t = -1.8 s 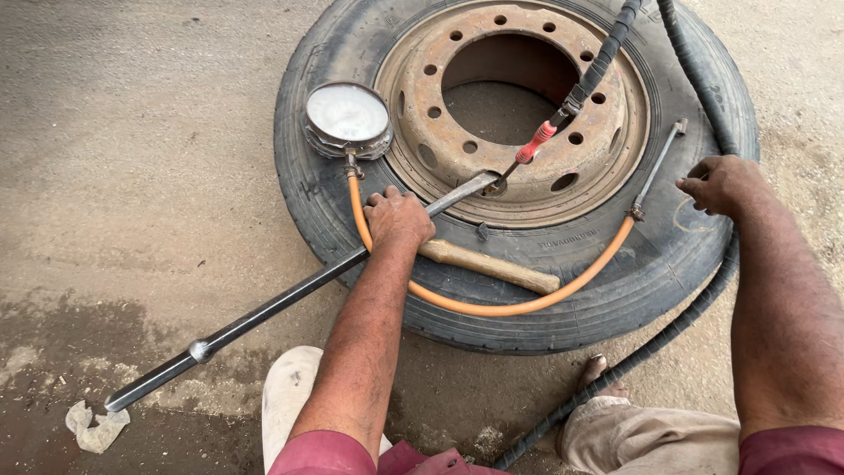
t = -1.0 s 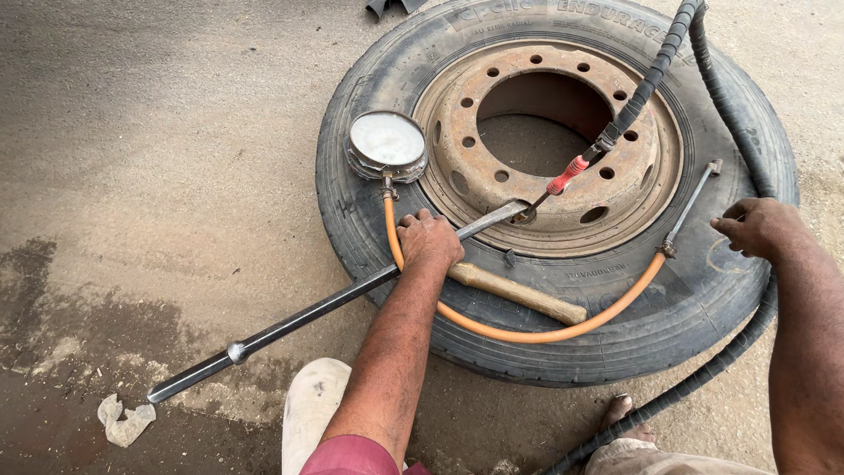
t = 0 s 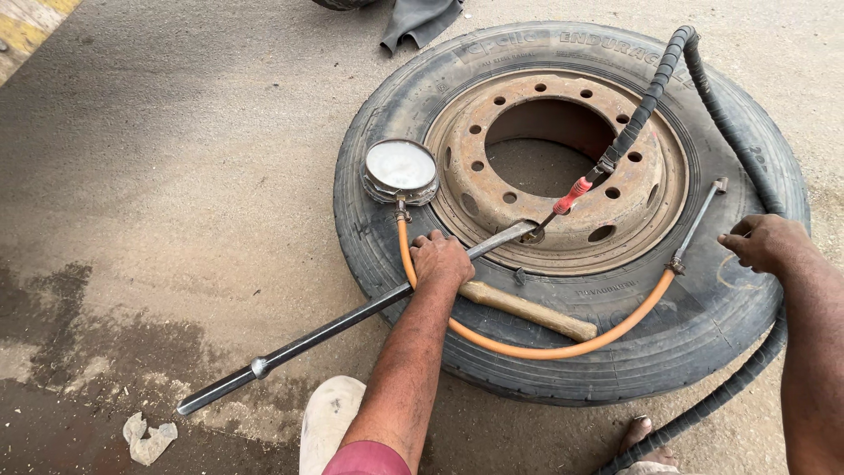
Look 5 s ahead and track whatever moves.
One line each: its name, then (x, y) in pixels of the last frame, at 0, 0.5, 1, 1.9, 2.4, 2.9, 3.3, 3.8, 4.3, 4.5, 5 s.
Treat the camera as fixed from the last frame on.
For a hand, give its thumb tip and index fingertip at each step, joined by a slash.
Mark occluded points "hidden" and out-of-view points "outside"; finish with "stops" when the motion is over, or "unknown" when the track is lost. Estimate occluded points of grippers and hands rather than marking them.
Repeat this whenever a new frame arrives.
air hose with red-handled inflator nozzle: (572, 195) (572, 195) (572, 195) (572, 195) (572, 191) (590, 185) (599, 180) (590, 178) (583, 181) (582, 182) (570, 189)
left hand: (464, 268)/(448, 251) (462, 269)/(445, 253) (460, 270)/(445, 254) (460, 268)/(444, 251) (460, 268)/(444, 253) (471, 264)/(451, 245) (478, 262)/(457, 247) (473, 249)/(455, 242) (465, 261)/(448, 242) (466, 263)/(447, 245) (459, 265)/(443, 250)
right hand: (722, 240)/(743, 242) (715, 242)/(733, 243) (715, 240)/(731, 243) (642, 169)/(645, 171) (564, 171)/(569, 165) (587, 152)/(576, 172) (596, 148)/(584, 165) (587, 146)/(575, 163) (575, 152)/(566, 167) (574, 154)/(566, 169) (563, 161)/(567, 165)

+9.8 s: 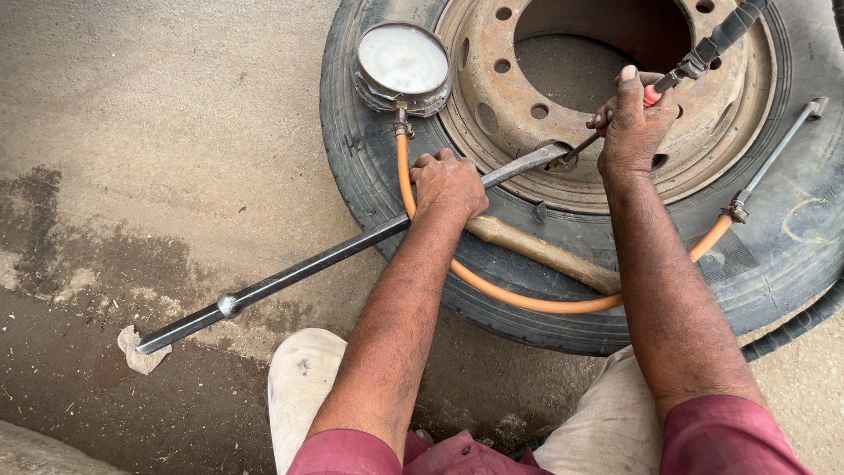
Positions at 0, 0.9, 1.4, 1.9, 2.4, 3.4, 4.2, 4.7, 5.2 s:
right hand: (628, 69)/(632, 83) (629, 69)/(631, 84) (629, 69)/(632, 85) (628, 69)/(632, 84) (626, 71)/(631, 83) (627, 143)/(616, 126) (610, 145)/(607, 129) (638, 94)/(646, 72) (637, 90)/(631, 81)

